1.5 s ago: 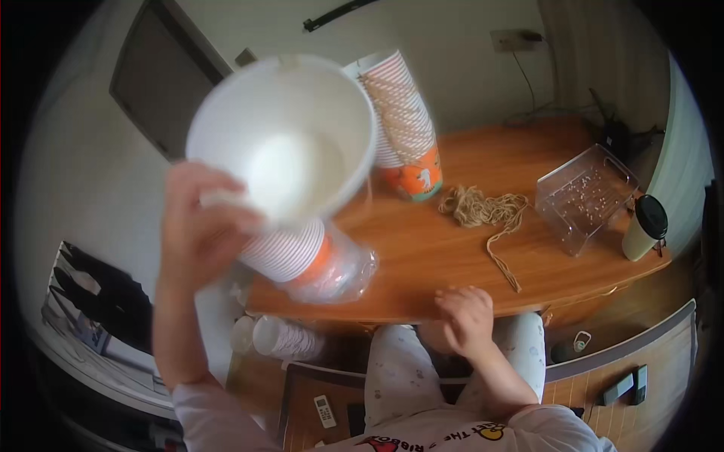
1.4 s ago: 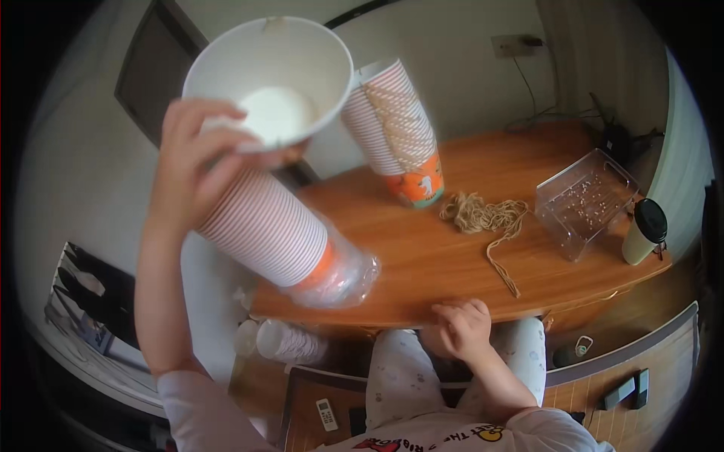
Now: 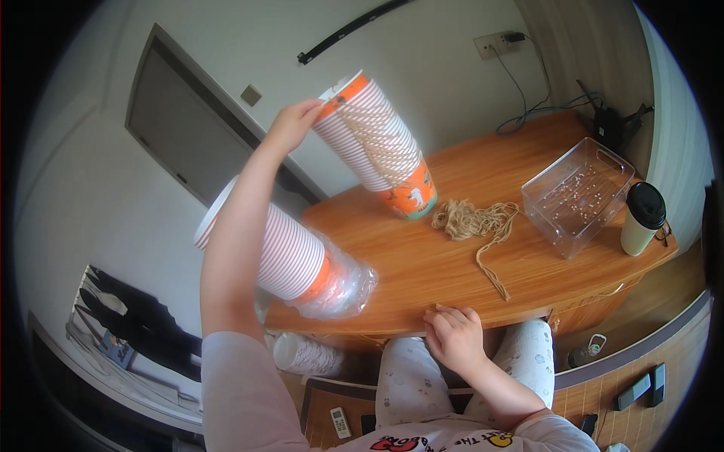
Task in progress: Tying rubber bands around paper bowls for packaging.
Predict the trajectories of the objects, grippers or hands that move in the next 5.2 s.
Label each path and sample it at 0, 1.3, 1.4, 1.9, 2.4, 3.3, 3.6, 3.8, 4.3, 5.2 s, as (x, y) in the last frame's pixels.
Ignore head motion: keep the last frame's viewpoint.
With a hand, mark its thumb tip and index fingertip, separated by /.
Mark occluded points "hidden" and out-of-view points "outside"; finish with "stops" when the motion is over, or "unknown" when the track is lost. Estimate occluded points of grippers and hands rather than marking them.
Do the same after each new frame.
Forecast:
orange paper bowl with white inside: (213, 215) (213, 215) (213, 215) (213, 215) (213, 215) (213, 215) (219, 207) (224, 205) (217, 205) (363, 232)
left hand: (320, 107)/(323, 105) (336, 130)/(325, 102) (353, 152)/(327, 111) (434, 365)/(459, 325) (432, 356)/(441, 342) (198, 253)/(178, 229) (204, 234)/(210, 231) (205, 233)/(210, 229) (201, 226)/(201, 216) (358, 268)/(358, 244)
right hand: (431, 326)/(431, 318) (431, 328)/(431, 320) (429, 333)/(431, 319) (421, 388)/(428, 369) (394, 379)/(392, 373) (437, 312)/(439, 330) (455, 304)/(459, 323) (497, 276)/(500, 293) (513, 209)/(514, 199) (458, 238)/(450, 225)

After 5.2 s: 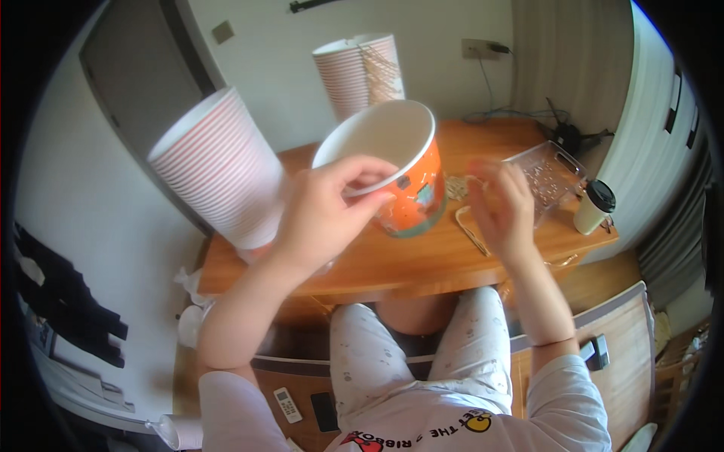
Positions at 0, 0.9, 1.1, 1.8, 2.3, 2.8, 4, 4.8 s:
orange paper bowl with white inside: (385, 164) (403, 204) (384, 216) stops
left hand: (383, 199)/(388, 173) (414, 241)/(407, 233) (386, 261)/(385, 249) (376, 260)/(382, 259) (350, 278)/(326, 262) (345, 279)/(317, 262) (352, 272)/(327, 255) (350, 283)/(348, 299)
right hand: (474, 186)/(475, 171) (458, 234)/(465, 227) (570, 194)/(575, 188) (508, 242)/(509, 235) (546, 188)/(551, 176) (535, 122)/(555, 147) (560, 146)/(560, 132) (485, 197)/(480, 190)

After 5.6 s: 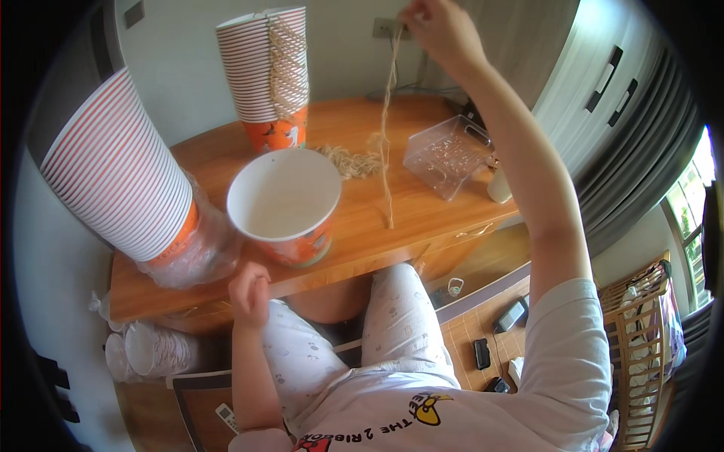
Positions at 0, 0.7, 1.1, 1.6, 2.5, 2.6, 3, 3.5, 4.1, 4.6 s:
tangled pile of tan twine: (351, 164) (351, 164) (351, 164) (351, 164) (371, 149) (378, 138) (383, 186) stops
single strand of tan twine: (390, 85) (380, 65) (386, 73) (461, 157) hidden hidden hidden hidden (387, 301) (331, 317)
left hand: (261, 278)/(263, 281) (261, 276)/(259, 283) (384, 316)/(385, 312) (400, 171)/(395, 155) (352, 142)/(347, 140) (347, 129)/(346, 124) (369, 155)/(360, 130) (424, 219)/(410, 184) (363, 306)/(374, 319) (313, 316)/(335, 317)
right hand: (403, 25)/(412, 16) outside outside (520, 110)/(516, 94) (563, 266)/(567, 261) (559, 263)/(563, 258) (556, 256)/(559, 252) (512, 265)/(522, 262) (395, 286)/(410, 269) (336, 320)/(347, 284)

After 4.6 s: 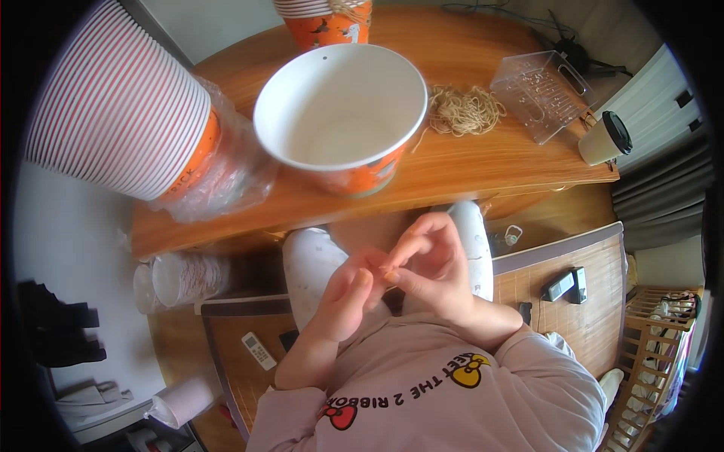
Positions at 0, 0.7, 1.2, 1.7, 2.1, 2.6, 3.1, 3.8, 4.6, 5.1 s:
orange paper bowl with white inside: (342, 118) (342, 118) (342, 118) (342, 118) (339, 113) (334, 107) (338, 118) (351, 129) stops
single strand of tan twine: (386, 272) (397, 278) (400, 258) (368, 181) (375, 232) (347, 205) (370, 190) (384, 207) (370, 209) (372, 211)
left hand: (363, 270)/(390, 270) (394, 282)/(394, 282) (362, 208)/(365, 215) (366, 189)/(368, 194) (361, 174)/(369, 179) (369, 175)/(363, 177) (353, 199)/(374, 183) (371, 223)/(373, 211) (364, 228)/(363, 217) (369, 229)/(365, 210)
right hand: (391, 277)/(413, 231) (394, 279)/(435, 228) (429, 246)/(461, 209) (417, 254)/(444, 223) (427, 190)/(416, 165) (376, 185)/(349, 162) (387, 256)/(382, 213) (410, 247)/(404, 235) (388, 248)/(411, 211) (387, 223)/(420, 181)

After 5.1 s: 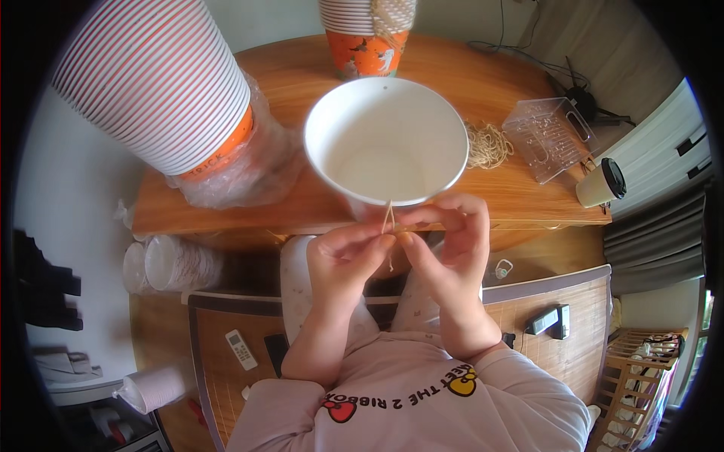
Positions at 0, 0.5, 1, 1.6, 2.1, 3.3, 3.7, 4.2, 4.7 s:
single strand of tan twine: (389, 223) (386, 225) (388, 221) (376, 221) stops
left hand: (383, 239)/(381, 221) (378, 245)/(376, 226) (385, 250)/(380, 230) (365, 242)/(357, 234) (367, 239)/(359, 233) (369, 244)/(364, 231) (372, 243)/(365, 232) (367, 243)/(360, 232) (371, 245)/(366, 234)
right hand: (403, 235)/(437, 201) (397, 249)/(428, 219) (386, 255)/(406, 232) (379, 249)/(404, 240) (386, 242)/(397, 232) (382, 235)/(402, 235) (379, 238)/(417, 252) (374, 245)/(411, 242) (390, 234)/(410, 236)

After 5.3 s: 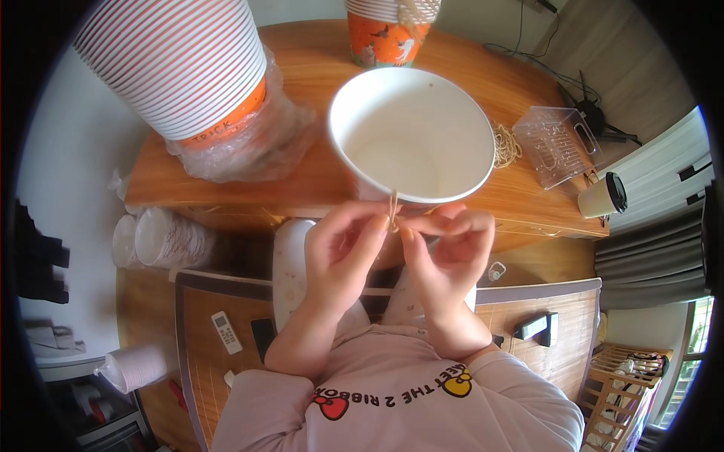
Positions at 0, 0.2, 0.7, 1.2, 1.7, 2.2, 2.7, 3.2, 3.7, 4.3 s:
orange paper bowl with white inside: (411, 139) (409, 139) (406, 138) (405, 139) (404, 136) (404, 134) (416, 145) (406, 301) (447, 152) (399, 160)
single strand of tan twine: (394, 211) (395, 212) (394, 214) (393, 212) (390, 213) (386, 243) (402, 279) (444, 296) (484, 147) (425, 186)
left hand: (380, 219)/(388, 210) (385, 223)/(390, 211) (387, 226)/(390, 215) (387, 218)/(389, 218) (386, 241)/(387, 233) (379, 203)/(383, 205) (436, 208)/(330, 167) (306, 230)/(389, 231) (346, 263)/(319, 235) (426, 275)/(439, 277)
right hand: (403, 233)/(449, 229) (403, 230)/(445, 223) (397, 229)/(437, 219) (392, 244)/(434, 229) (385, 262)/(387, 254) (382, 288)/(387, 285) (407, 346)/(410, 345) (488, 290)/(491, 285) (521, 247)/(504, 249) (431, 279)/(436, 271)

